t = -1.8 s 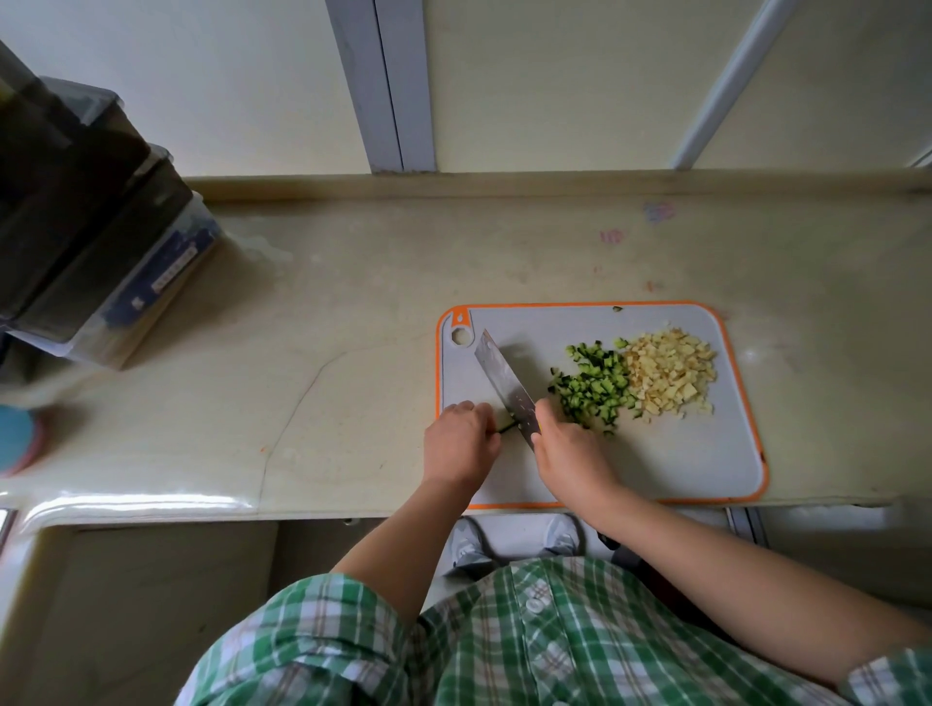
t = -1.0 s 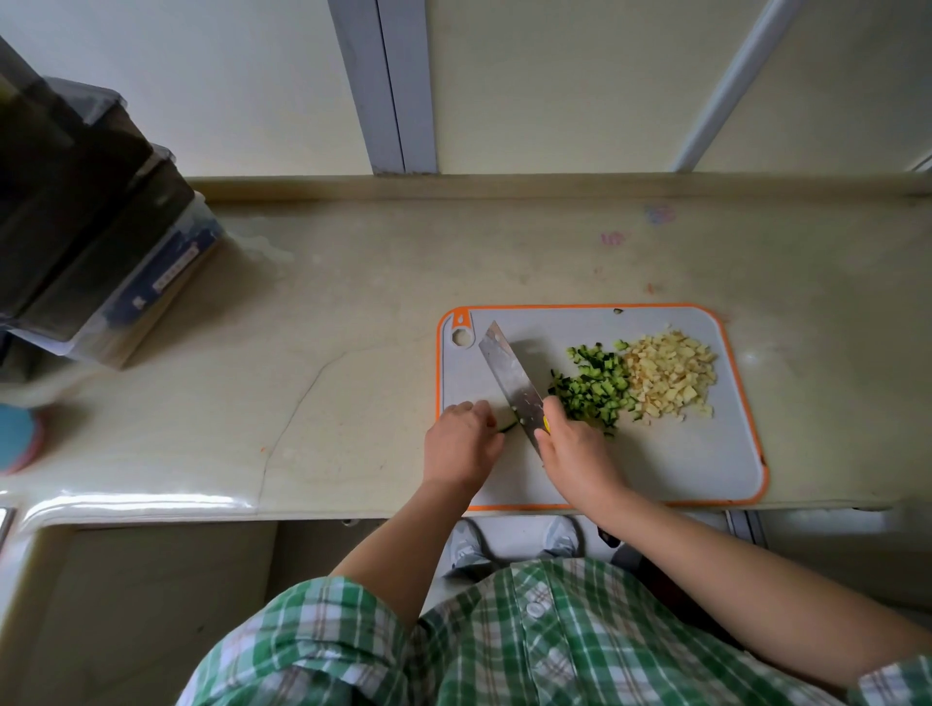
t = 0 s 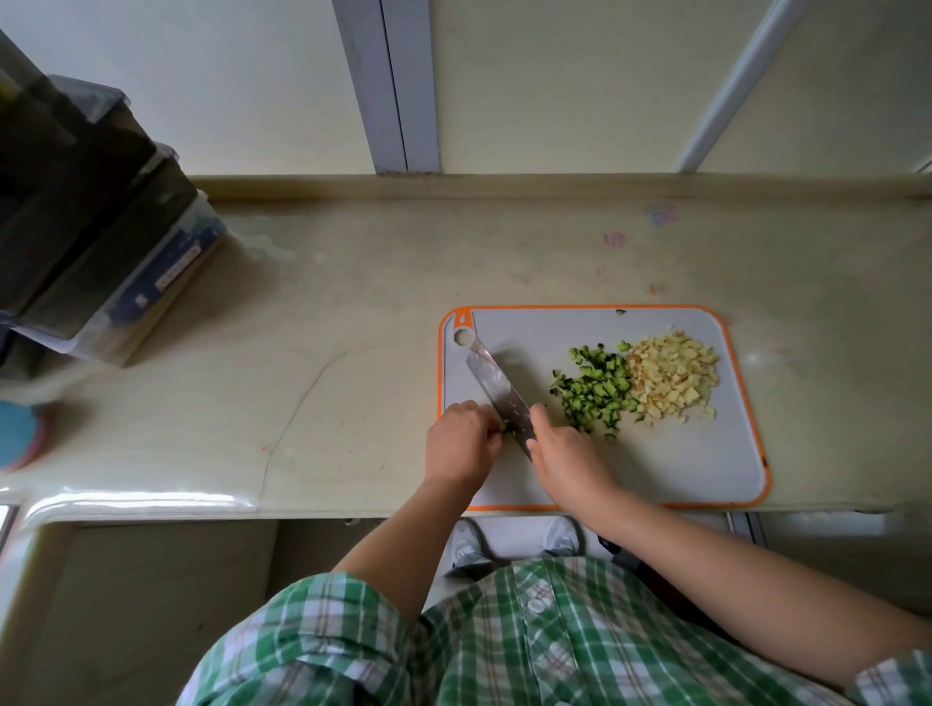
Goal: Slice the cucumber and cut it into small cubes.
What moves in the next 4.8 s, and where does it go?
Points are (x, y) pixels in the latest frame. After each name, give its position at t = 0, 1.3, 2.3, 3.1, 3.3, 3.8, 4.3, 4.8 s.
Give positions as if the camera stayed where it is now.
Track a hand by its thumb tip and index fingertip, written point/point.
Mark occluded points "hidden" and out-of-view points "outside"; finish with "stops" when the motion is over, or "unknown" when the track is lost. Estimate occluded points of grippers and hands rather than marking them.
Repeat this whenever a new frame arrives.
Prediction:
cleaver with black handle: (510, 402) (508, 401) (559, 366) (536, 410) (530, 413) (517, 419) (510, 422) (513, 404)
cucumber strips: (505, 426) hidden hidden (548, 374) (548, 382) (536, 373) (541, 353) (550, 351)
left hand: (491, 426)/(492, 425) (493, 423)/(495, 426) (548, 369)/(557, 395) (508, 387)/(535, 405) (501, 390)/(522, 405) (490, 386)/(508, 409) (482, 394)/(500, 417) (471, 378)/(481, 403)
right hand: (530, 434)/(534, 419) (526, 432)/(534, 417) (586, 416)/(584, 391) (571, 428)/(540, 393) (555, 438)/(524, 399) (555, 412)/(530, 366) (535, 403)/(514, 358) (552, 379)/(538, 366)

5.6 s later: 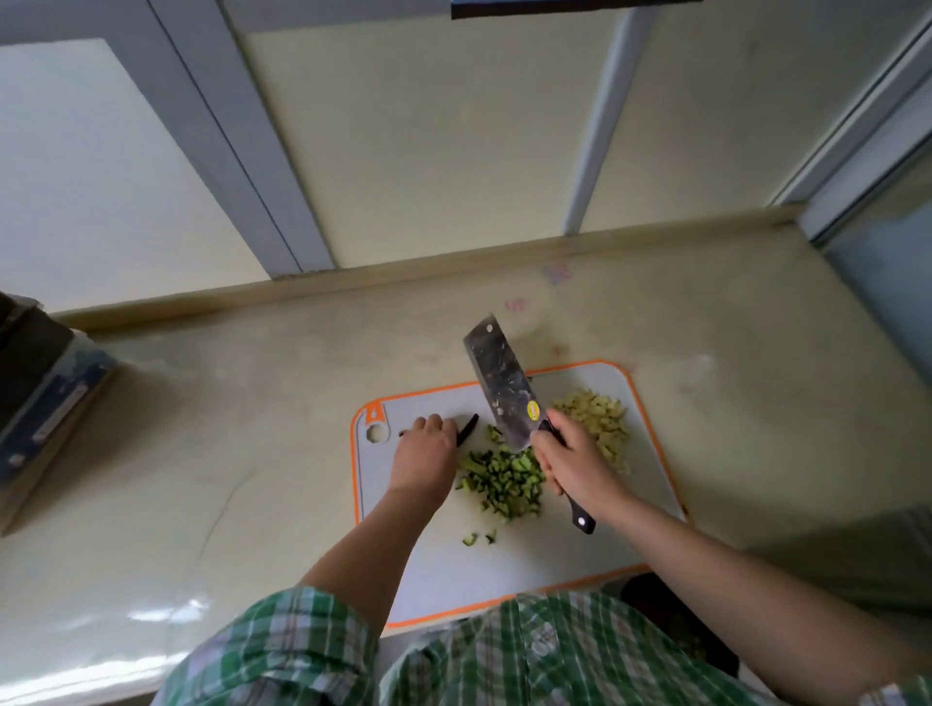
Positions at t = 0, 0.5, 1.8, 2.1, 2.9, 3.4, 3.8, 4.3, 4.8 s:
cleaver with black handle: (518, 408) (522, 407) (503, 464) (461, 523) (493, 479) (480, 474) (475, 462) (466, 466) (457, 469)
cucumber strips: (465, 431) (471, 446) (397, 459) (382, 461) (451, 490) (454, 492) (450, 496) (447, 496) (443, 498)
pile of diced cucumber: (504, 479) (504, 479) (521, 464) (519, 455) stops
left hand: (440, 446)/(449, 425) (446, 440)/(449, 434) (389, 475)/(383, 491) (377, 477)/(375, 492) (432, 506)/(440, 477) (446, 497)/(441, 488) (439, 505)/(440, 489) stops
right hand: (537, 437)/(539, 445) (539, 436)/(543, 446) (517, 489)/(520, 502) (488, 548)/(500, 554) (511, 513)/(521, 515) (501, 501)/(499, 493) (495, 490)/(496, 481) (487, 496)/(488, 483) (476, 502)/(477, 489)

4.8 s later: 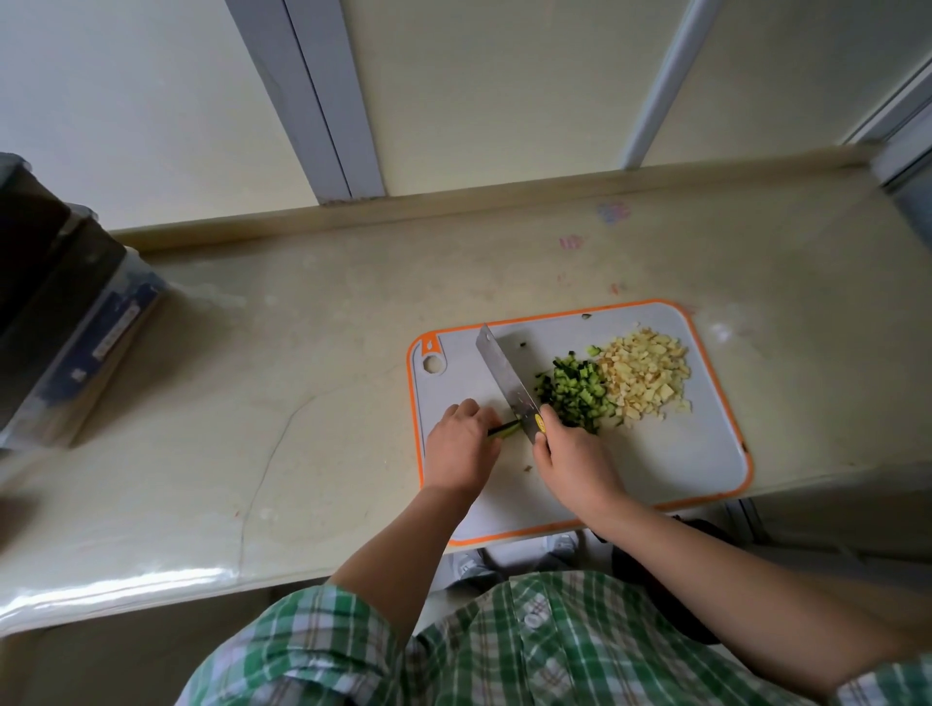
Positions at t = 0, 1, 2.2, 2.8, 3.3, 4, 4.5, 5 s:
cleaver with black handle: (520, 399) (512, 400) (507, 397) (505, 397) (504, 404) (500, 404) (494, 407) (492, 408)
cucumber strips: (501, 429) (494, 434) (492, 435) (491, 434) (488, 437) stops
left hand: (494, 433)/(495, 420) (488, 436)/(483, 425) (479, 436)/(479, 425) (478, 438)/(478, 427) (472, 440)/(477, 427) (471, 442)/(471, 434) stops
right hand: (540, 431)/(540, 420) (534, 429)/(535, 424) (528, 430)/(530, 430) (524, 431)/(527, 434) (525, 433)/(529, 433) (522, 432)/(524, 432) (517, 436)/(517, 425) (517, 439)/(519, 439)

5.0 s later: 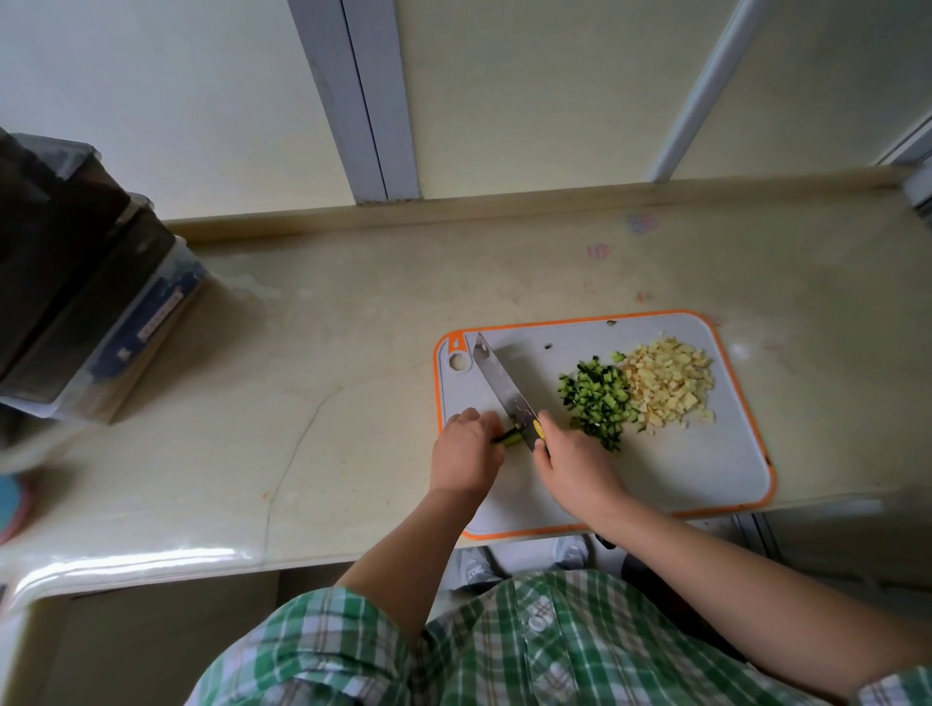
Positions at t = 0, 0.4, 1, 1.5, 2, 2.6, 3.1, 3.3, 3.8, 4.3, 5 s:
cleaver with black handle: (517, 406) (520, 408) (515, 405) (515, 406) (506, 409) (504, 412) (504, 412) (503, 412) (500, 417) (502, 418) (494, 421)
left hand: (491, 440)/(494, 435) (492, 442)/(494, 434) (489, 443)/(490, 436) (488, 443)/(491, 435) (486, 442)/(492, 436) (486, 443)/(489, 440) (486, 441)/(492, 436) (487, 442)/(491, 435) (488, 437)/(490, 434) (481, 447)/(484, 447) (479, 447)/(483, 452)
right hand: (540, 438)/(542, 437) (541, 438)/(547, 440) (537, 432)/(542, 434) (535, 435)/(536, 431) (527, 438)/(527, 433) (528, 442)/(528, 436) (527, 443)/(527, 438) (524, 441)/(525, 434) (522, 445)/(522, 434) (523, 446)/(523, 439) (515, 448)/(517, 443)

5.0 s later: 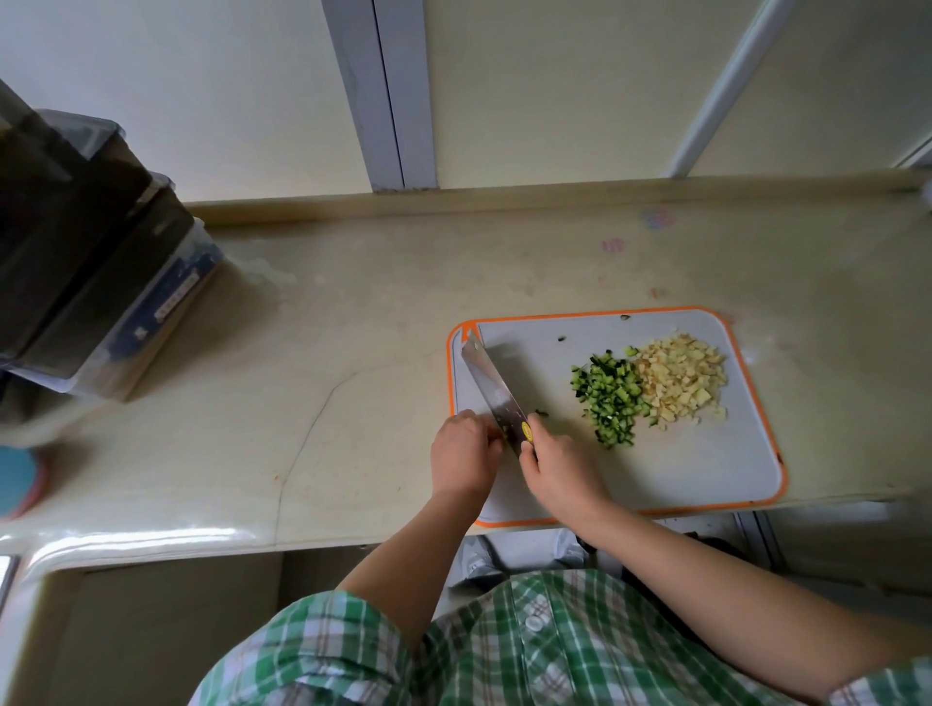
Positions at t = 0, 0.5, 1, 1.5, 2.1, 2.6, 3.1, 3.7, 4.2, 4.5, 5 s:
cleaver with black handle: (507, 410) (505, 409) (501, 409) (503, 417) (554, 366) (556, 403) (552, 419) (536, 413) (558, 381) (634, 356) (661, 373)
pile of diced cucumber: (610, 395) (610, 395) (610, 395) (610, 395) (610, 395) (610, 395) (610, 395) (671, 395) (785, 430) stops
left hand: (491, 436)/(495, 441) (484, 439)/(490, 441) (483, 435)/(487, 435) (463, 414)/(465, 415) (568, 365)/(563, 379) (535, 396)/(555, 401) (526, 401)/(542, 417) (503, 405)/(521, 412) (548, 386)/(561, 396) (646, 393)/(618, 355) (618, 389)/(592, 359)
right hand: (527, 438)/(529, 433) (526, 437)/(529, 436) (523, 438)/(524, 436) (521, 443)/(529, 449) (581, 424)/(576, 398) (591, 417)/(564, 379) (576, 409)/(568, 371) (619, 427)/(573, 382) (585, 464)/(570, 399) (643, 406)/(657, 402) (670, 419)/(695, 416)

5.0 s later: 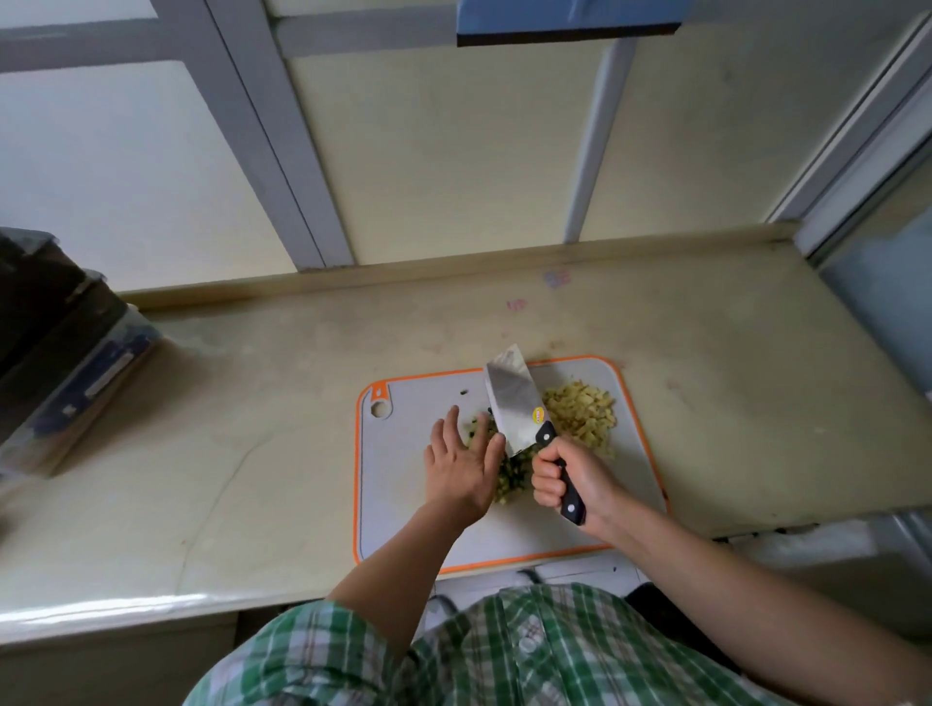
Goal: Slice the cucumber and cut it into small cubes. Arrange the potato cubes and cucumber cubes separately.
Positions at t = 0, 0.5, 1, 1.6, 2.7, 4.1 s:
cleaver with black handle: (524, 418) (535, 414) (515, 402) (512, 418) (430, 427) (266, 466)
left hand: (496, 435)/(481, 409) (492, 408)/(491, 408) (421, 403)/(493, 400) (423, 386)/(488, 391) (436, 439)/(447, 430) (410, 417)/(421, 405)
right hand: (537, 461)/(553, 456) (548, 446)/(566, 455) (536, 432)/(543, 443) (533, 433)/(538, 442) (466, 483)/(451, 440) (519, 389)/(508, 381)

